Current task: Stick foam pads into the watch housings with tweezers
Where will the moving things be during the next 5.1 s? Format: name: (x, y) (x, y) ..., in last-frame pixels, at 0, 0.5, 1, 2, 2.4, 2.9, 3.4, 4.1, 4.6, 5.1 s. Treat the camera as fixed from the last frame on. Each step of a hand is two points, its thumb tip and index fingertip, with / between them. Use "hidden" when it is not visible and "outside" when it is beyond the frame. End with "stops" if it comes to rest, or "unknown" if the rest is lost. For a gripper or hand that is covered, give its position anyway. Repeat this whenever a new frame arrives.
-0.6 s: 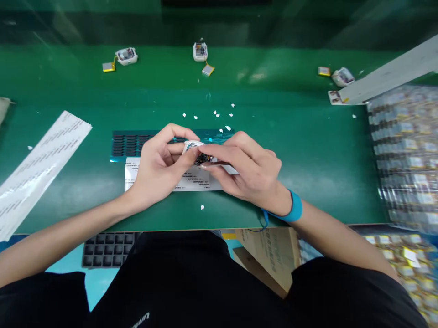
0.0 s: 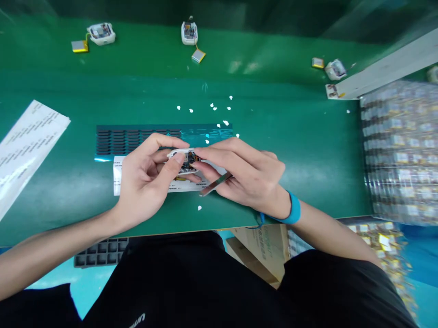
metal tweezers: (218, 182) (223, 184) (221, 166) (215, 171) (213, 168) (217, 169) (207, 180) (225, 144) (238, 126) (229, 122)
white watch housing with battery: (185, 161) (181, 163) (184, 159) (187, 165) (188, 164) (184, 164) (183, 167) (192, 167) stops
left hand: (196, 153)/(188, 151) (187, 154)/(199, 150) (186, 149)/(196, 149) (195, 159)/(182, 155) (192, 159)/(182, 156) (192, 160)/(181, 155) (193, 164)/(185, 164) (202, 171)/(195, 159) (190, 166)/(192, 166) (192, 168)/(196, 169)
right hand: (195, 162)/(195, 155) (195, 162)/(189, 161) (202, 148)/(195, 149) (220, 147)/(194, 149) (214, 147)/(192, 153) (209, 152)/(196, 152) (214, 162)/(188, 158) (193, 154)/(199, 162) (224, 117)/(214, 149) (205, 138)/(207, 148)

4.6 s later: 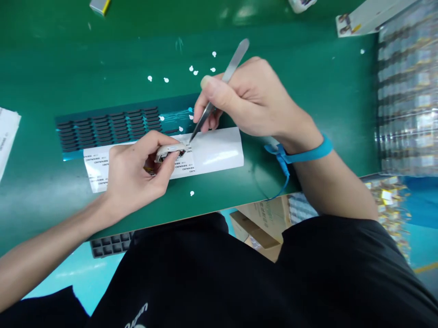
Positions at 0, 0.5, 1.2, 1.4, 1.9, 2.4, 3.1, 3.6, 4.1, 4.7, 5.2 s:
metal tweezers: (219, 90) (210, 89) (245, 42) (226, 73) (216, 82) (217, 85) (237, 82) (209, 113) (244, 115) (213, 174) (212, 181)
white watch housing with battery: (171, 153) (173, 154) (162, 148) (166, 155) hidden (169, 155) (146, 121) (170, 142) (100, 95) (128, 117) (137, 119)
small white adhesive pad: hidden hidden (195, 125) (172, 155) (170, 158) (170, 156) hidden hidden hidden hidden hidden
black foam strip: hidden hidden hidden hidden hidden hidden hidden hidden (150, 91) (145, 136) (151, 140)
left hand: (175, 151)/(178, 151) (177, 152)/(182, 154) (179, 148)/(180, 141) (188, 162)/(191, 143) (189, 175)/(202, 143) (189, 168)/(200, 141) (158, 120)/(162, 112) (169, 143)/(178, 141) (117, 100)/(122, 99) (142, 120)/(122, 135) (153, 123)/(136, 133)
right hand: (195, 77)/(198, 127) (182, 114)/(191, 127) (212, 54)/(213, 88) (187, 90)/(194, 123) (180, 115)/(192, 132) (176, 112)/(187, 130) (160, 138)/(165, 126) (180, 120)/(183, 135) (194, 114)/(174, 109) (178, 159)/(166, 164) (175, 164)/(166, 168)

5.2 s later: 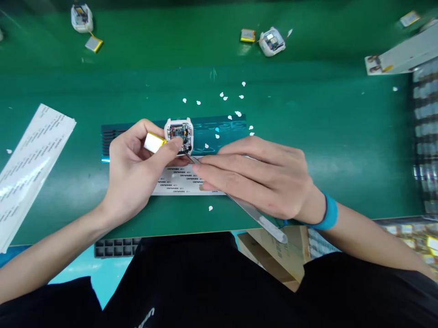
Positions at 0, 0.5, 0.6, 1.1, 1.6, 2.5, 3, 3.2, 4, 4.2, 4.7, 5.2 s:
metal tweezers: (237, 199) (243, 191) (247, 189) (215, 187) (214, 200) (231, 188) (222, 179) (226, 181) (236, 170) (233, 172) (230, 175) (226, 166)
white watch housing with battery: (179, 137) (179, 131) (180, 125) (105, 25) stops
white watch housing with battery: (81, 18) (81, 18) (81, 18) (56, 14) (128, 15) (198, 159) (198, 161) (200, 159) (204, 168) (198, 168) (198, 171) (198, 167)
left hand: (185, 138)/(170, 145) (195, 144)/(174, 138) (190, 131)/(171, 119) (96, 13)/(58, 21) outside (194, 155)/(207, 145) (196, 155)/(205, 144) (197, 152)/(209, 145) (214, 162)/(209, 162) (213, 164)/(203, 159) (202, 164)/(205, 169) (201, 161)/(201, 154)
right hand: (201, 178)/(192, 180) (212, 176)/(199, 164) (208, 170)/(200, 159) (191, 175)/(184, 167) (205, 176)/(188, 173) (208, 159)/(202, 153) (208, 155)/(197, 154) (213, 155)/(197, 156) (219, 145)/(197, 151) (218, 149)/(194, 149) (213, 151)/(202, 155) (227, 138)/(204, 134)

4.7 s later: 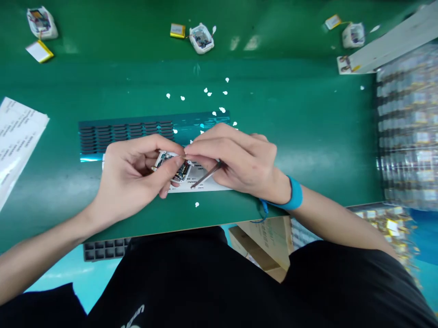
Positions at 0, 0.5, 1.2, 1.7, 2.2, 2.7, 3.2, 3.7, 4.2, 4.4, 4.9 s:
metal tweezers: (214, 170) (210, 162) (196, 182) (212, 138) (242, 103) (223, 119) (237, 96) (249, 104) (245, 104) (244, 107) (249, 111)
white watch housing with battery: (173, 167) (174, 164) (173, 160) (179, 167) (183, 170) (183, 165) (182, 165) (191, 161) (192, 165) stops
small white adhesive pad: hidden hidden hidden hidden hidden hidden (203, 151) (189, 165) (186, 166) stops
left hand: (186, 160)/(188, 165) (185, 157)/(184, 150) (186, 154)/(177, 158) (192, 163)/(176, 166) (192, 165)/(182, 166) (191, 163)/(183, 162) (189, 161)/(186, 159) (200, 175)/(199, 154) (200, 178)/(194, 156) (201, 179)/(195, 159) (197, 171)/(195, 162)
right hand: (197, 147)/(186, 151) (210, 134)/(187, 130) (207, 158)/(184, 146) (179, 154)/(188, 157) (224, 88)/(211, 136) (210, 112)/(207, 141) (216, 98)/(216, 120) (219, 110)/(216, 139) (193, 117)/(202, 129) (213, 112)/(216, 145) (206, 123)/(209, 145)

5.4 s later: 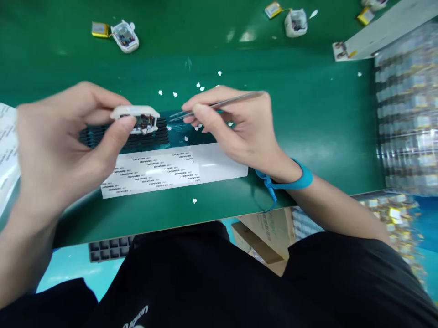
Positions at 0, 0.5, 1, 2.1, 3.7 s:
metal tweezers: (216, 106) (199, 111) (206, 95) (194, 173) hidden
white watch housing with battery: (137, 119) (157, 143) (155, 145) (138, 125) (142, 125)
black foam strip: hidden (159, 120) (159, 84) (145, 141) hidden
left hand: (136, 117)/(138, 108) (159, 146)/(164, 145) (163, 150)/(167, 153) (147, 128)/(135, 132) (154, 124)/(140, 138)
right hand: (192, 109)/(188, 132) (183, 109)/(176, 124) (189, 100)/(173, 98) (186, 168)/(165, 174) unknown

